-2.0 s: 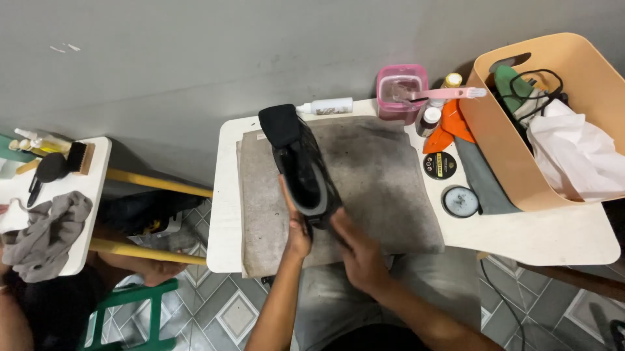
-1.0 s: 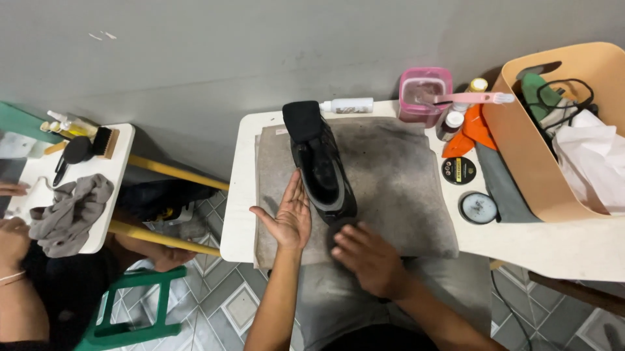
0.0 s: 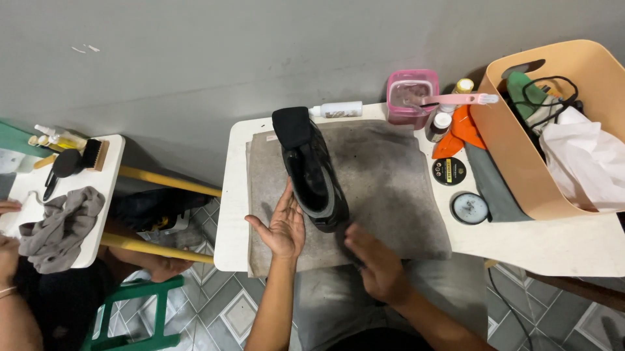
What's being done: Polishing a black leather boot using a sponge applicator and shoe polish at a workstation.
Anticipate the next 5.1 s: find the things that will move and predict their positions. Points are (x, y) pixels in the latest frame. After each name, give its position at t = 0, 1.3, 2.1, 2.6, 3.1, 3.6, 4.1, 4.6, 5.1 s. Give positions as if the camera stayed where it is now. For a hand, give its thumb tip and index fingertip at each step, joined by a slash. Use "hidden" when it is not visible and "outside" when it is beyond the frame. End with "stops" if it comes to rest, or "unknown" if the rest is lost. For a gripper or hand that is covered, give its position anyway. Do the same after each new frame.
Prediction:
black leather boot: (311, 173) (311, 172) (312, 172) (311, 170) (316, 171) (285, 175) (309, 174) (324, 181) (324, 180)
round black sponge applicator: (352, 244) (345, 235) (343, 239) (343, 225) (379, 233) (477, 225) (479, 225) (475, 222) (473, 223)
left hand: (245, 218)/(293, 182) (247, 221)/(294, 182) (251, 219)/(292, 182) (255, 218)/(293, 185) (354, 219)/(284, 192) (273, 209)/(251, 197) (282, 211)/(269, 192) (306, 227)/(295, 206) (312, 228)/(301, 207)
right hand: (366, 260)/(349, 241) (340, 239)/(330, 233) (341, 246)/(334, 226) (339, 237)/(337, 210) (378, 237)/(372, 217) (479, 238)/(475, 212) (480, 243)/(469, 215) (474, 241)/(465, 211) (477, 247)/(463, 211)

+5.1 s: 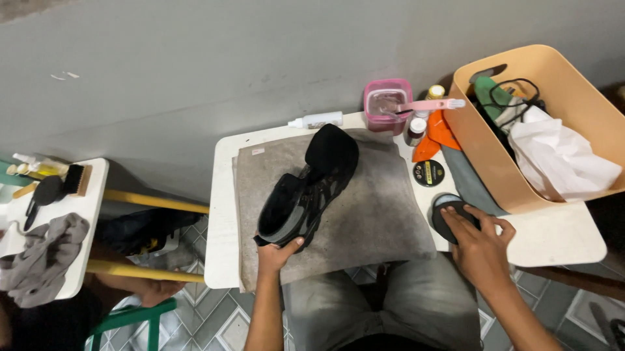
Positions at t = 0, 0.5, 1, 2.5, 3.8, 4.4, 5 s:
black leather boot: (310, 189) (308, 189) (308, 190) (308, 191) (290, 185) stops
round black sponge applicator: (454, 221) (455, 221) (458, 224) (465, 206) (296, 237) (292, 232) (320, 189)
left hand: (301, 237)/(289, 217) (300, 239)/(281, 214) (299, 237)/(284, 216) (305, 245)/(289, 222) (264, 224)/(255, 204) (251, 221)/(253, 202) (245, 217)/(254, 201)
right hand: (460, 244)/(444, 210) (457, 233)/(443, 213) (466, 235)/(445, 216) (491, 209)/(471, 189) (309, 251)/(282, 232) (295, 256)/(283, 230) (320, 202)/(315, 178)

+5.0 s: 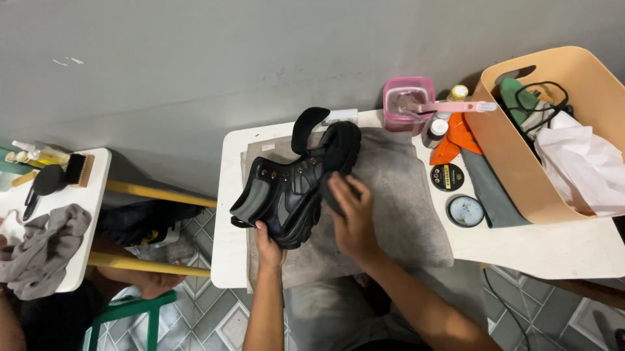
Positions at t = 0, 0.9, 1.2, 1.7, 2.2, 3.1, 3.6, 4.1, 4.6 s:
round black sponge applicator: (336, 193) (325, 199) (299, 251) (301, 244) (320, 205) (311, 219) (315, 223) (315, 236) (308, 204)
left hand: (254, 218)/(263, 202) (251, 217)/(266, 202) (253, 223)/(260, 204) (252, 220)/(264, 207) (253, 221)/(264, 203) (254, 222)/(265, 201) (267, 226)/(267, 201) stops
right hand: (335, 207)/(331, 182) (333, 218)/(314, 203) (308, 267)/(281, 264) (309, 253)/(286, 251) (335, 219)/(308, 211) (318, 235)/(295, 225) (317, 236)/(301, 231) (317, 242)/(299, 237) (310, 217)/(294, 200)

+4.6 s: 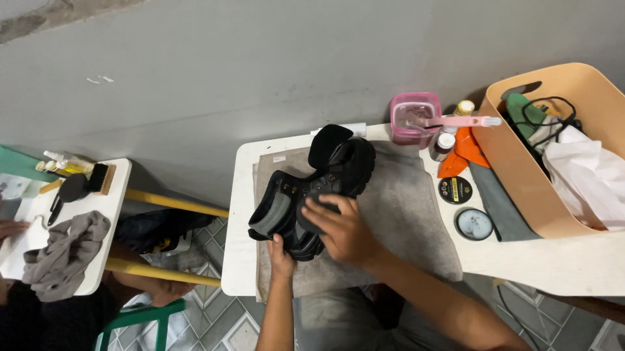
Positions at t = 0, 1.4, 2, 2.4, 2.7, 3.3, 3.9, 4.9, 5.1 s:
round black sponge applicator: (317, 213) (296, 209) (284, 223) (285, 242) (293, 191) (329, 232) (323, 222) (348, 201) (327, 244)
left hand: (273, 233)/(277, 211) (255, 229)/(274, 207) (253, 228)/(271, 205) (253, 231)/(270, 206) (253, 234)/(270, 209) (250, 232)/(264, 210) (254, 232)/(270, 210) (251, 231)/(266, 208) (247, 229)/(263, 207)
right hand: (318, 226)/(303, 209) (303, 226)/(281, 209) (287, 236)/(270, 228) (285, 255)/(268, 252) (299, 205)/(278, 191) (339, 240)/(317, 240) (329, 241)/(303, 229) (356, 215)/(337, 197) (338, 254)/(308, 250)

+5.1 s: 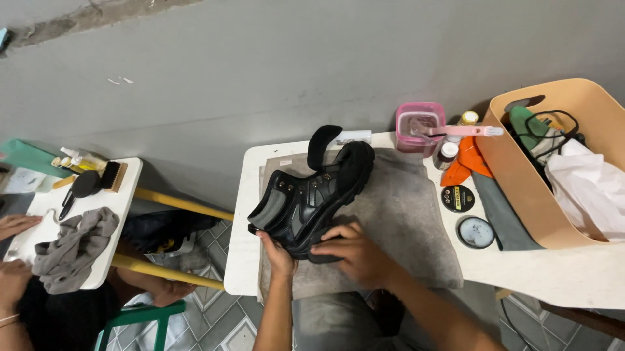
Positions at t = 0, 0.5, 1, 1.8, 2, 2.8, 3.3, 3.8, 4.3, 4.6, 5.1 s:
round black sponge applicator: (330, 246) (338, 226) (322, 243) (338, 211) (328, 235) (358, 195) (346, 208) (319, 247) (357, 182) (362, 240) (487, 240)
right hand: (341, 256)/(312, 251) (352, 241)/(322, 230) (327, 259)/(306, 248) (345, 224)/(328, 211) (337, 251)/(312, 242) (368, 205)/(347, 192) (356, 218)/(335, 209) (327, 256)/(305, 254) (355, 200)/(345, 175) (366, 256)/(351, 236) (484, 259)/(476, 233)

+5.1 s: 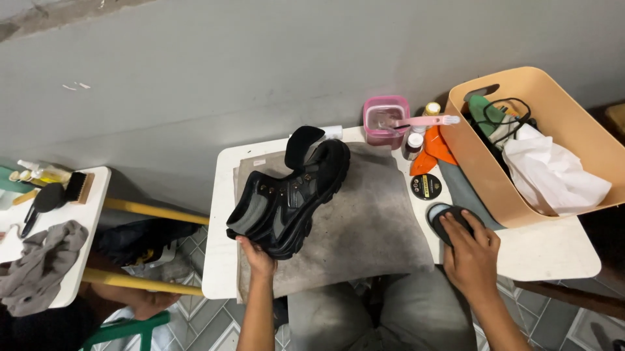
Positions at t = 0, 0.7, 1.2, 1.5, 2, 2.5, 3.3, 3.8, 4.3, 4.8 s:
black leather boot: (291, 197) (305, 202) (307, 201) stops
round black sponge applicator: (452, 224) (465, 220) (329, 208) (340, 213) (348, 198) (348, 197) (366, 196) (396, 227) (462, 227) (477, 224)
left hand: (237, 238)/(251, 214) (255, 243)/(263, 222) (258, 244)/(268, 220) (257, 247)/(269, 221) (256, 248)/(270, 223) (255, 247)/(269, 224) (256, 245)/(267, 223) (260, 248)/(267, 224) stops
right hand: (451, 242)/(442, 219) (467, 230)/(460, 204) (337, 227)/(320, 204) (346, 220)/(336, 198) (351, 206)/(343, 184) (350, 207)/(344, 183) (364, 200)/(362, 181) (400, 242)/(391, 219) (461, 249)/(449, 223) (481, 235)/(478, 212)

